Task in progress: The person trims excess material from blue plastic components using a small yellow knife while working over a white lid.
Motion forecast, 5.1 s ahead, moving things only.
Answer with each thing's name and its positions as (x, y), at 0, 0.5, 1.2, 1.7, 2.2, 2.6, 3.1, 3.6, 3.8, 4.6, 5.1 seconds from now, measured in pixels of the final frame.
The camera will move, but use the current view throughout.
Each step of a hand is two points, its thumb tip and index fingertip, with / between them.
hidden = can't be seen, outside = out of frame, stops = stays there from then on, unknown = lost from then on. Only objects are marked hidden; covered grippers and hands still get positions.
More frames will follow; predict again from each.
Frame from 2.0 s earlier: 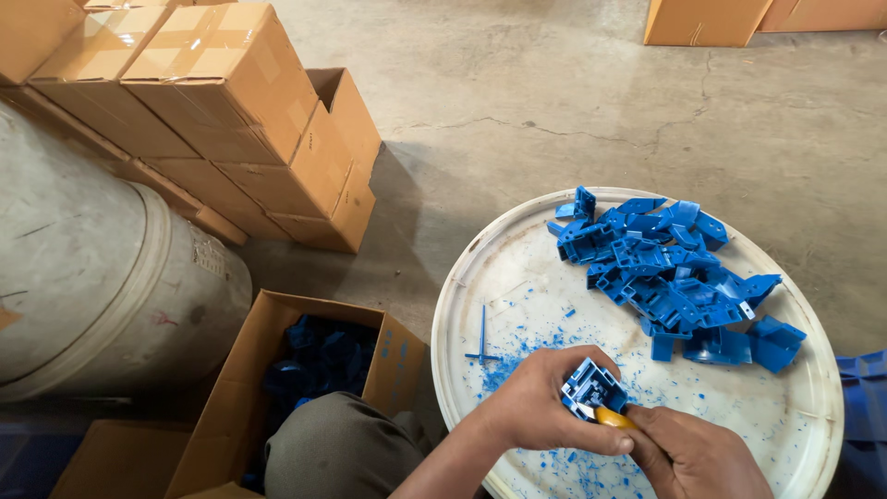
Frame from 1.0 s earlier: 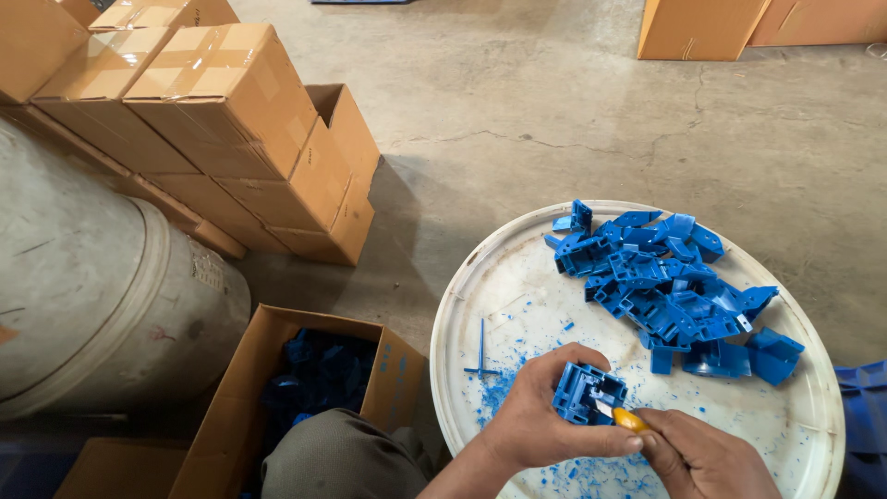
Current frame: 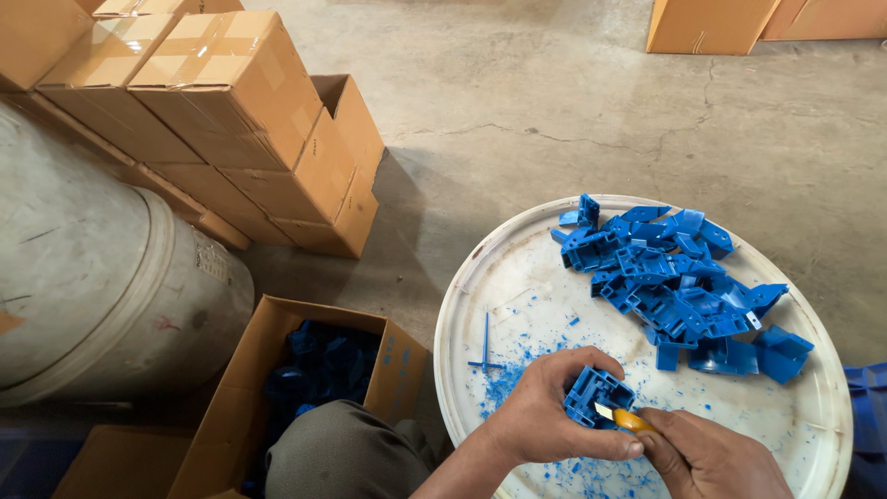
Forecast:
left hand: (634, 449)/(621, 389) (632, 451)/(622, 394) (633, 454)/(623, 394) (635, 460)/(623, 401) (638, 432)/(621, 373) (620, 433)/(624, 388) (620, 437)/(625, 393) (656, 445)/(627, 395) (655, 442)/(618, 380) (657, 443)/(619, 384) (650, 434)/(617, 382)
right hand: (643, 442)/(642, 415) (641, 440)/(648, 409) (641, 444)/(648, 414) (640, 446)/(648, 415) (657, 429)/(642, 413) (651, 425)/(650, 416) (643, 431)/(642, 407) (658, 436)/(647, 388) (652, 423)/(646, 426) (649, 442)/(638, 411) (645, 436)/(641, 410)

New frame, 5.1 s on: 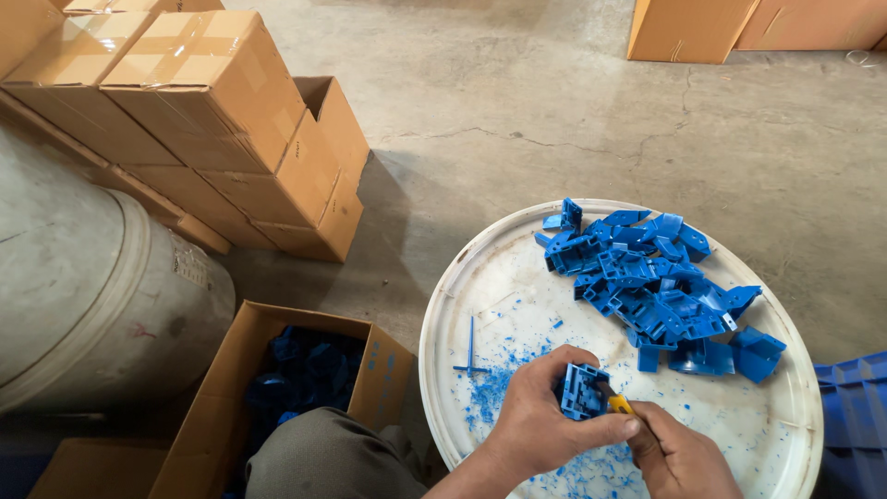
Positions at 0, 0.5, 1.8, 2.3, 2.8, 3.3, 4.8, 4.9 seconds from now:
small yellow knife: (618, 405) (620, 409) (614, 426) (616, 427) (614, 434) (617, 425) hidden hidden
blue plastic component: (585, 392) (587, 393) (590, 411) (586, 406) (592, 415) (590, 410) hidden hidden
left hand: (632, 430)/(600, 379) (633, 432)/(602, 377) (616, 461)/(613, 401) (608, 459)/(607, 404) (622, 466)/(608, 411) (621, 464)/(614, 400) unknown
right hand: (628, 431)/(624, 406) (629, 430)/(625, 399) (625, 437)/(616, 423) (627, 451)/(625, 410) (627, 454)/(622, 415) (625, 442)/(626, 415) (601, 467)/(597, 436) (593, 464)/(591, 433)

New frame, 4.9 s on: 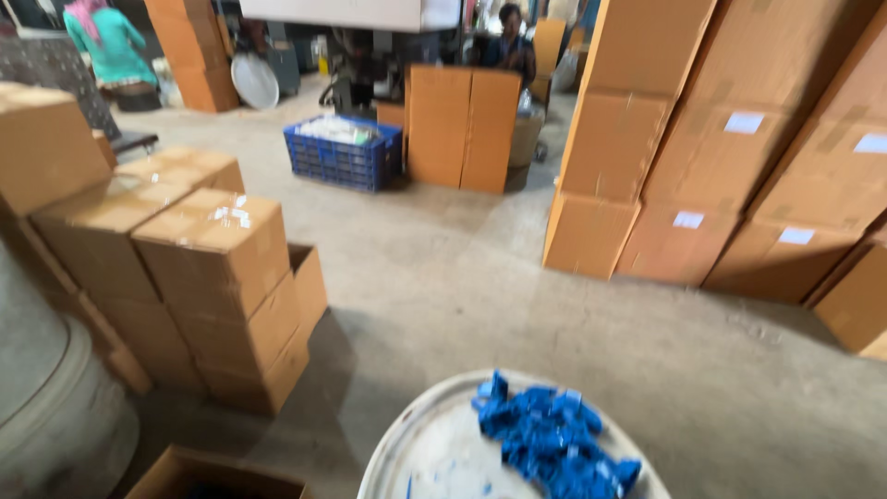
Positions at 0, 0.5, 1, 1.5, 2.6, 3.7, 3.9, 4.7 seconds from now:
small yellow knife: hidden (643, 456) (607, 453) (605, 470) (596, 484) (591, 498) (666, 493) hidden
blue plastic component: hidden (543, 433) (551, 430) (557, 459) (559, 436) (572, 435) (607, 441) (600, 375)
left hand: (512, 486)/(508, 469) (550, 409)/(552, 397) (563, 412)/(565, 397) (572, 437)/(569, 431) (571, 431)/(567, 413) (577, 422)/(577, 402) (615, 431)/(605, 396) (837, 435)/(798, 376)
right hand: (571, 445)/(568, 422) (625, 459)/(601, 439) (614, 470)/(604, 435) (566, 472)/(593, 458) (572, 480)/outside outside outside/(585, 484) outside/(591, 481)

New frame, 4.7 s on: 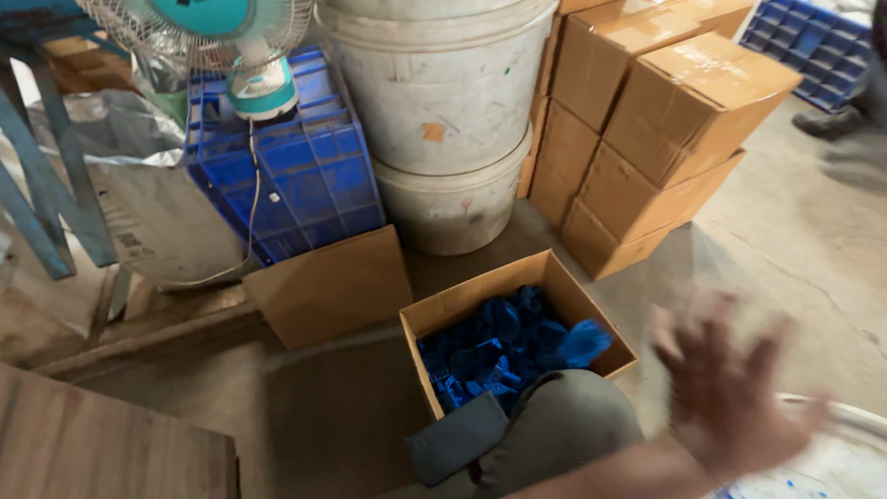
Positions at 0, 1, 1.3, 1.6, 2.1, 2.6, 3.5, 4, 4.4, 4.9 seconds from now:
small yellow knife: hidden (689, 327) (697, 334) (706, 351) (612, 387) (585, 401) (590, 419) (558, 415) (569, 417) (569, 421)
blue plastic component: (679, 349) (679, 349) (678, 332) (657, 350) (542, 380) (552, 373) (556, 383) (532, 384) (543, 395) (546, 401)
left hand: (814, 398)/(781, 341) (506, 349)/(489, 312) (526, 372)/(514, 336) (540, 371)/(522, 354) (532, 333)/(543, 354) (550, 341)/(556, 351) (549, 378)/(558, 378) (539, 363)/(532, 354) (555, 374)/(545, 359) (559, 379)/(550, 368)
right hand: (571, 472)/(571, 448) (670, 325)/(685, 311) (686, 336)/(696, 333) (686, 355)/(698, 345) (594, 410)/(603, 372) (590, 410)/(580, 389) (573, 424)/(570, 405) (567, 423)/(557, 405) (526, 455)/(558, 408) (524, 450)/(557, 413)

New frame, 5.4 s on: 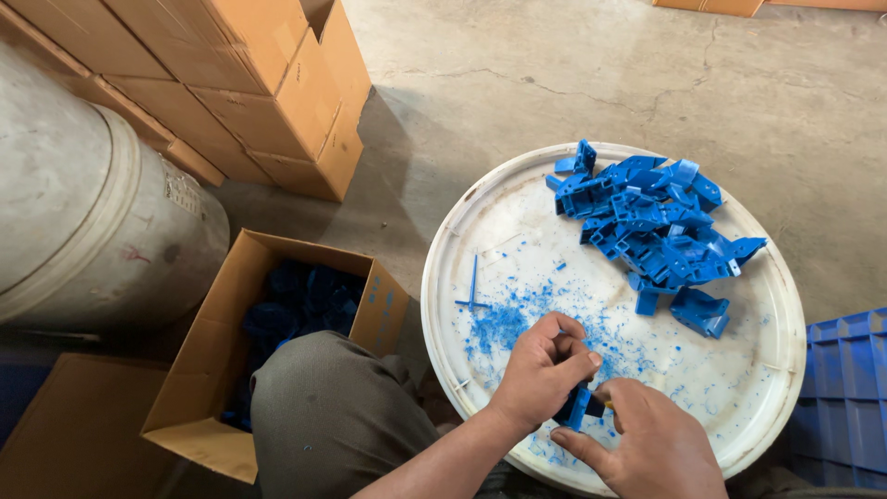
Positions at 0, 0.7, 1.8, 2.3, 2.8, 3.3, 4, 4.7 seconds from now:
right hand: (553, 438)/(598, 397) (553, 433)/(601, 393) (551, 429)/(593, 415) (546, 432)/(594, 398) (552, 429)/(596, 409) (549, 428)/(597, 404) (550, 421)/(600, 417) (556, 417)/(595, 427)

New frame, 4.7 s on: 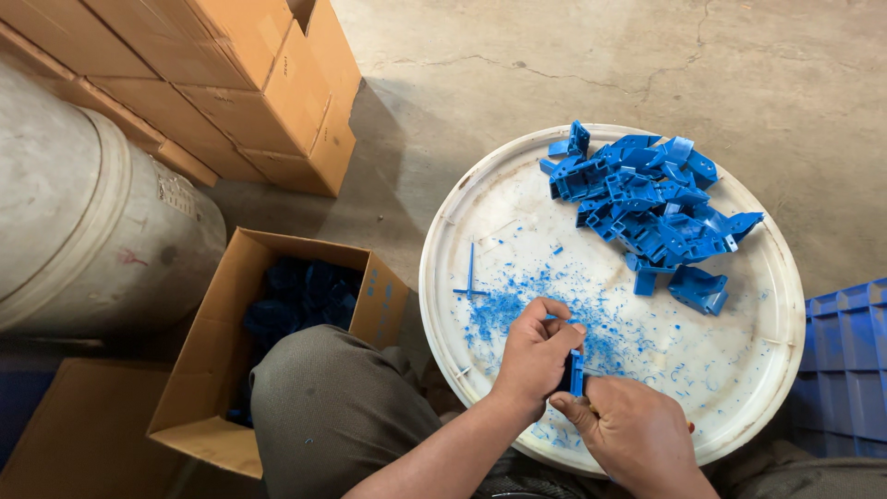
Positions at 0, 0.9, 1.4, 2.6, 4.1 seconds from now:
blue plastic component: (574, 370) (581, 366) (579, 370) (587, 363) (595, 340)
left hand: (583, 330)/(572, 320) (575, 318)/(572, 346) (574, 324)/(575, 351) (590, 321)/(578, 354) (590, 348)/(587, 347)
right hand: (553, 401)/(592, 410) (563, 391)/(611, 364) (550, 408)/(608, 383) (557, 393)/(593, 392) (586, 374)/(619, 393)

